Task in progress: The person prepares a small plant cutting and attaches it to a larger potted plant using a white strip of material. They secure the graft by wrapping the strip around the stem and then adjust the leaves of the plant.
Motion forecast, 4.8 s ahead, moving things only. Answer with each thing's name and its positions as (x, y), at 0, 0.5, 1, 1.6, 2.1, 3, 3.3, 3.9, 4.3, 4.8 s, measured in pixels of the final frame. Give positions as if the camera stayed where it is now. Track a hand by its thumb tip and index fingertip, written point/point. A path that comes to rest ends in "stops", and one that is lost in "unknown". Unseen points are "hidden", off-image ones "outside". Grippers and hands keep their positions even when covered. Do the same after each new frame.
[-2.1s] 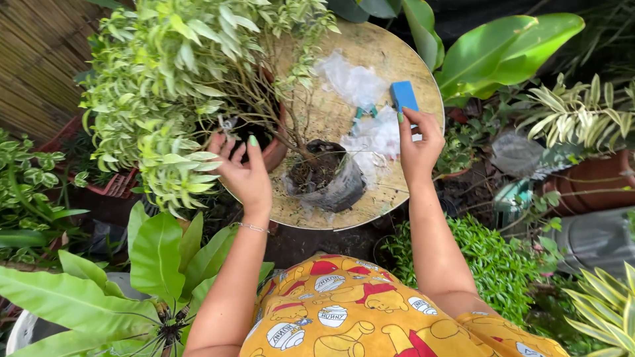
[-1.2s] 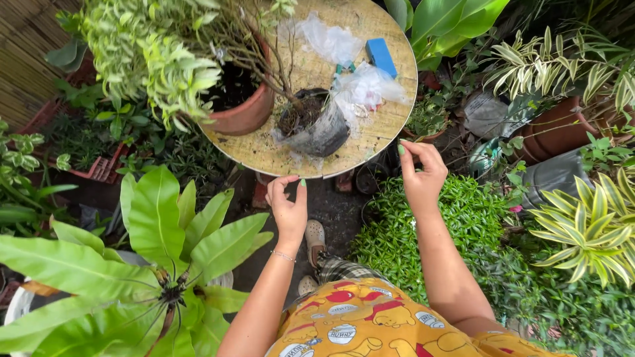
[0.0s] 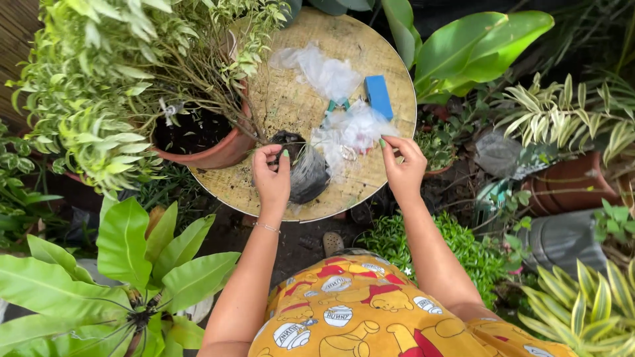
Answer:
blade with white-wrapped handle: hidden hidden (340, 128) (260, 59) (182, 98) (166, 104) (176, 101) (156, 112) (189, 80) (196, 100)
left hand: (285, 155)/(279, 150) (263, 126)/(258, 124) (265, 121)/(261, 121) (243, 102)/(235, 99) (138, 122)/(123, 126) (161, 130)/(157, 130) (161, 131)/(155, 132) (146, 139)/(137, 137) (205, 141)/(198, 148) (125, 111)/(127, 107)
right hand: (384, 142)/(384, 137) (346, 121)/(348, 119) (345, 136)/(348, 132) (272, 83)/(277, 73) (200, 116)/(194, 109) (187, 97)/(171, 92) (188, 96)/(183, 91) (172, 104)/(155, 104) (203, 75)/(200, 69) (211, 99)/(201, 85)

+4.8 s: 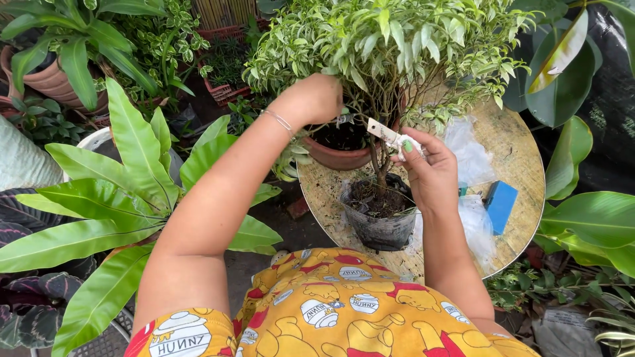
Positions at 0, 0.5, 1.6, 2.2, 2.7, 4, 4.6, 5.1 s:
blade with white-wrapped handle: (393, 138) (376, 124) (362, 122) (361, 123) (364, 118) (371, 109) (368, 106) (383, 110)
left hand: (330, 103)/(332, 100) (338, 106)/(335, 106) (341, 111)/(341, 106) (343, 113)/(342, 108) (345, 110)/(343, 105) (349, 103)/(347, 96) (345, 103)/(344, 96) (344, 96)/(341, 90)
right hand: (407, 146)/(406, 131) (397, 131)/(393, 127) (381, 131)/(373, 125) (380, 131)/(370, 127) (383, 127)/(373, 120) (383, 120)/(376, 116) (381, 117)/(374, 112) (401, 122)/(391, 117)

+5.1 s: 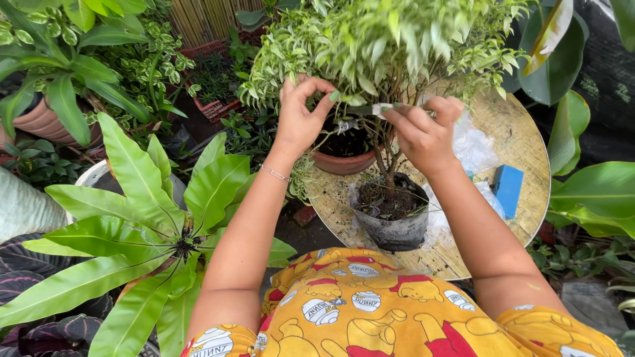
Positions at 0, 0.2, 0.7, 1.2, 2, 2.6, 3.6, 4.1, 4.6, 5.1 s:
blade with white-wrapped handle: (377, 109) (428, 116) (500, 149) (497, 156) (550, 187) (553, 187) (508, 49) (513, 58) (505, 77) (444, 82)
left hand: (336, 100)/(332, 93) (339, 114)/(336, 110) (354, 130)/(339, 118) (351, 96)/(352, 92) (366, 122)/(345, 108) (431, 161)/(429, 139) (409, 99)/(422, 87) (366, 107)/(384, 102) (367, 98)/(374, 90) (342, 85)/(355, 84)
right hand: (396, 119)/(385, 115) (457, 119)/(448, 123) (498, 150)/(507, 152) (500, 173)/(496, 157) (552, 202)/(547, 193) (553, 200)/(549, 191) (502, 65)/(489, 60) (508, 69)/(508, 53) (506, 83)/(499, 68) (436, 96)/(434, 88)

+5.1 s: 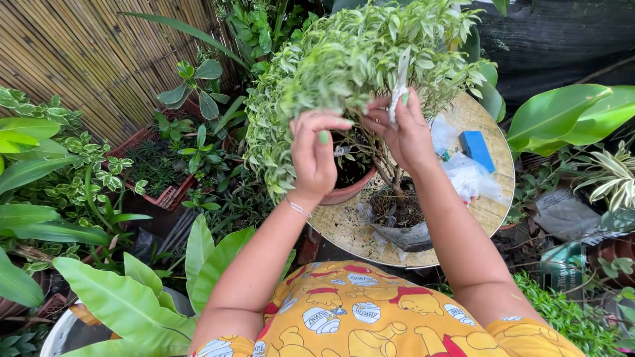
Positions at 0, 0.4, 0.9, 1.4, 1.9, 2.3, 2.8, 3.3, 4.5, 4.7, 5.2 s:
blade with white-wrapped handle: (401, 85) (419, 81) (450, 72) (457, 71) (449, 175) (440, 195) (439, 198) (428, 199) (450, 160) (480, 112) (459, 77)
left hand: (330, 132)/(341, 125) (392, 145)/(368, 117) (388, 112)/(385, 106) (380, 99)/(373, 90) (380, 109)/(379, 103) (406, 151)/(371, 129) (369, 216)/(344, 215) (365, 216)/(373, 215) (384, 178)/(379, 179) (406, 131)/(400, 122) (388, 110)/(389, 83)
right hand: (401, 100)/(394, 93) (421, 85)/(413, 80) (458, 67)/(446, 62) (463, 68)/(451, 64) (455, 175)/(449, 165) (444, 199)/(442, 191) (441, 197)/(439, 191) (430, 198)/(427, 193) (450, 160)/(447, 158) (479, 122)/(471, 116) (461, 91)/(447, 84)

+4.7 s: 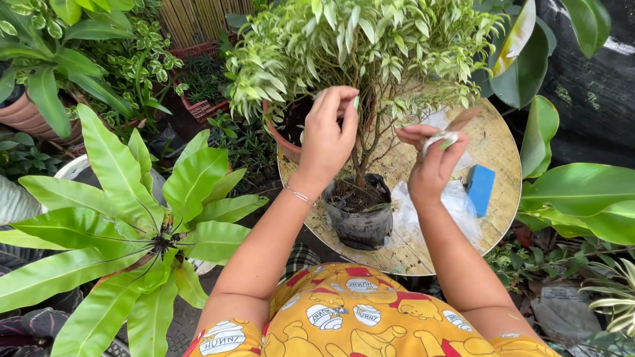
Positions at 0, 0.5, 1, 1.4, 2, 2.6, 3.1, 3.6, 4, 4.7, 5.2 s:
blade with white-wrapped handle: (447, 132) (425, 75) (418, 74) (415, 71) (427, 60) (428, 56) (422, 59) (418, 85) (404, 94) (423, 90) (368, 89)
left hand: (353, 105)/(353, 94) (350, 79)/(358, 51) (360, 74)/(345, 47) (358, 75)/(334, 22) (363, 113)/(348, 65) (348, 38)/(352, 12) (341, 46)/outside (263, 7)/outside (339, 141)/(339, 124) (351, 107)/(347, 95) (337, 51)/(351, 42)
right hand: (440, 140)/(439, 134) (418, 88)/(415, 80) (404, 91)/(402, 83) (406, 87)/(410, 69) (419, 74)/(413, 67) (440, 53)/(420, 47) (433, 56)/(413, 50) (410, 97)/(403, 92) (402, 98)/(407, 83) (420, 97)/(433, 79) (378, 99)/(377, 96)

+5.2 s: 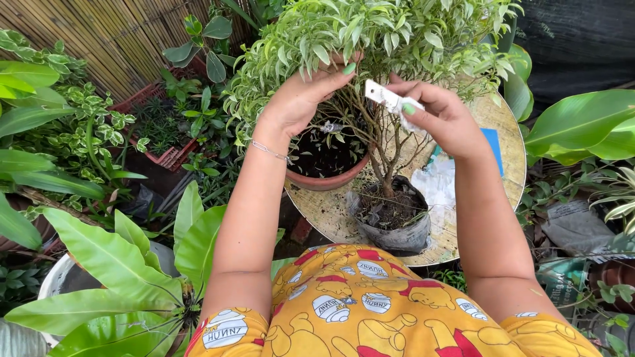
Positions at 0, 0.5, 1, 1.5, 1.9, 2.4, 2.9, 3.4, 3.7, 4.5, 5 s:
blade with white-wrapped handle: (393, 102) (393, 101) (374, 128) (398, 131) (392, 131) (391, 123) (405, 126) (414, 119) (409, 124) (363, 122) (367, 115)
left hand: (349, 74)/(354, 57) (295, 149)/(318, 102) (324, 123)/(322, 113) (352, 130)/(363, 105) (343, 102)/(350, 82) (370, 124)/(391, 90) (361, 90)/(359, 89) (362, 109)/(367, 98) (330, 121)/(339, 108) (338, 103)/(342, 110) (344, 102)/(347, 106)
right hand: (408, 110)/(406, 107) (402, 115)/(401, 115) (375, 134)/(384, 137) (393, 131)/(401, 133) (391, 133)/(398, 131) (397, 132)/(403, 130) (405, 128)/(412, 128) (420, 126)/(427, 127) (419, 134)/(424, 134) (376, 123)/(368, 115) (384, 117)/(366, 109)

